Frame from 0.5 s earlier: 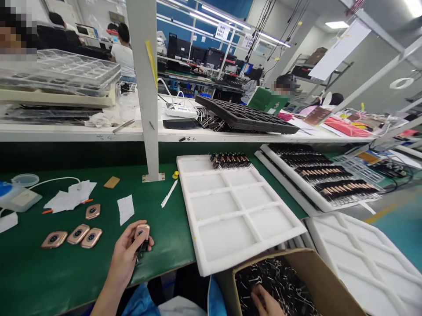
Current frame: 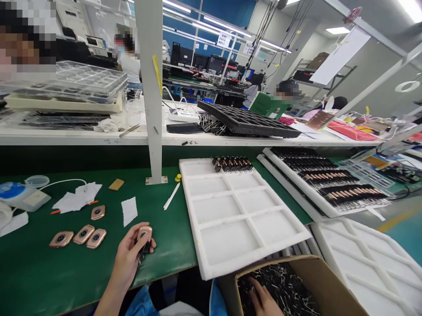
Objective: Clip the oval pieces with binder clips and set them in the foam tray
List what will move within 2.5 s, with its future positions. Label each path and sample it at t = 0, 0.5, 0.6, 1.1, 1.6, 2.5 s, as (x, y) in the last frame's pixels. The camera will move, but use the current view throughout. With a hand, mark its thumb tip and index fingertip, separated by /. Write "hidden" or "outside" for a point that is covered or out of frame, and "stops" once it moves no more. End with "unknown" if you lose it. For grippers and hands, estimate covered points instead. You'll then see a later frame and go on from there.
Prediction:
black binder clip: (144, 248) (145, 247) (146, 247) (146, 250) (145, 247) (131, 241)
black binder clip: hidden (327, 305) (316, 295) (222, 213) (156, 210) (156, 214)
right hand: (250, 289)/(247, 280) (339, 287)/(319, 297) (321, 273)/(308, 285) (223, 196)/(217, 200) (161, 208)/(160, 201) (162, 211)/(163, 217)

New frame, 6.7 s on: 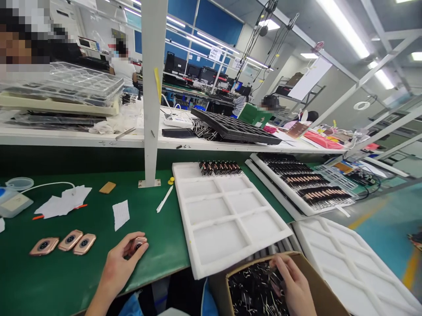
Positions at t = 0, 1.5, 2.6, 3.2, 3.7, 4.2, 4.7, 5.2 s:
rose-gold oval piece: (138, 243) (134, 226) (133, 235) (137, 237) (137, 236) (136, 236) (136, 236) (132, 237)
black binder clip: (276, 271) (154, 214) (153, 221) (148, 228) (148, 228) (148, 231) (147, 232) (139, 247)
left hand: (146, 243)/(143, 236) (137, 225)/(136, 219) (136, 234)/(134, 228) (142, 238)/(140, 230) (142, 235)/(139, 227) (139, 234)/(137, 227) (139, 234)/(137, 227) (135, 235)/(131, 226)
right hand: (273, 257)/(274, 263) (162, 209)/(158, 212) (161, 214)/(157, 221) (155, 223)/(148, 226) (154, 223)/(148, 226) (154, 225)/(148, 228) (152, 227)/(147, 228) (276, 268)/(276, 267)

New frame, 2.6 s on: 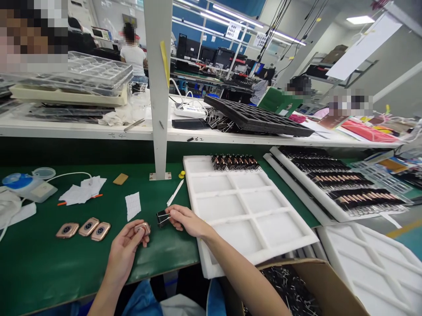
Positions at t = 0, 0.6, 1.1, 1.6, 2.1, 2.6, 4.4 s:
black binder clip: (162, 217) (157, 223) (158, 223) (157, 226) (156, 227) (149, 240) (145, 246)
right hand: (170, 211)/(166, 216) (163, 219)/(158, 220) (163, 219)/(158, 220) (163, 221)/(157, 222) (161, 222)/(157, 222) (297, 279)/(297, 277) unknown

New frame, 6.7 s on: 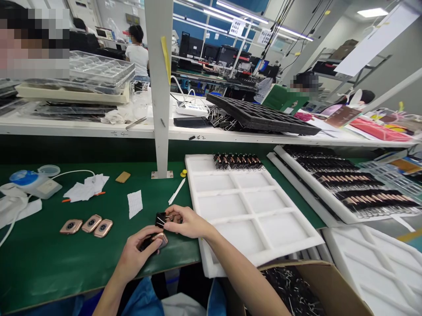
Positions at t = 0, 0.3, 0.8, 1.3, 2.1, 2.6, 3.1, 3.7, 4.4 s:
rose-gold oval piece: (160, 240) (158, 239) (155, 233) (150, 229) (151, 229) (157, 227) (214, 160) stops
black binder clip: (146, 242) (145, 242) (142, 238) (138, 233) (139, 233) (145, 232) (211, 156) (211, 155) hidden
black binder clip: (160, 219) (160, 223) (161, 218) (160, 222) (160, 225) (168, 222) (216, 166) hidden hidden
left hand: (160, 238)/(163, 231) (158, 238)/(161, 230) (156, 232)/(157, 223) (149, 229)/(151, 219) (153, 231)/(155, 222) (158, 230)/(159, 219) unknown
right hand: (163, 227)/(164, 216) (163, 225)/(163, 225) (167, 218)/(163, 214) (170, 220)/(168, 205) (166, 223)/(164, 209) (160, 235)/(156, 219) (215, 160)/(216, 160) (212, 162)/(212, 161) (250, 282)/(252, 280)

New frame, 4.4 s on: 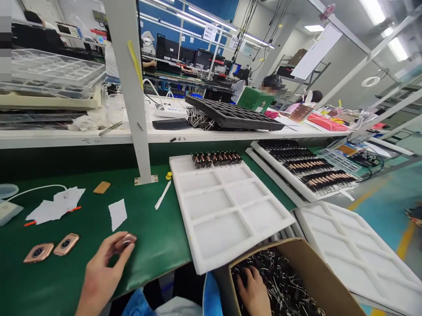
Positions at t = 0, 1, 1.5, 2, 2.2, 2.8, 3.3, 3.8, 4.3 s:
rose-gold oval piece: hidden (147, 243) (143, 241) (129, 240) (130, 242) (130, 240) (132, 240) (130, 242) (125, 238)
black binder clip: hidden (301, 274) (220, 234) (145, 229) (146, 227) (146, 234) (145, 236) (143, 243) (126, 253)
right hand: (241, 273)/(243, 271) (303, 270)/(300, 273) (224, 225)/(216, 228) (153, 230)/(153, 232) (153, 230)/(153, 227) (154, 230)/(150, 229) (153, 234)/(148, 232) (268, 242)/(265, 241) (245, 265)/(250, 262)

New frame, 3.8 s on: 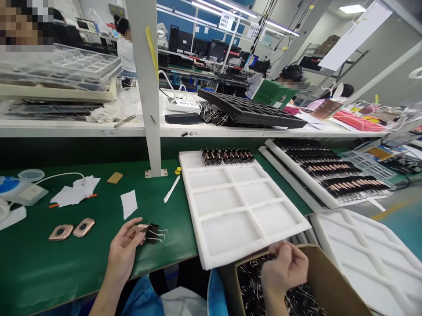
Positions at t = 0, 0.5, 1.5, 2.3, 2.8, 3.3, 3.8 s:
black binder clip: (152, 233) (136, 240) (141, 241) (142, 245) (142, 244) (143, 243) (139, 244)
black binder clip: hidden hidden (307, 250) (187, 184) (162, 205) (163, 217) (161, 220)
right hand: (279, 244)/(277, 243) (251, 264)/(257, 261) (308, 249)/(309, 247) (196, 183)/(193, 190) (171, 211)/(170, 206) (169, 203)/(168, 213) (167, 212)/(164, 216)

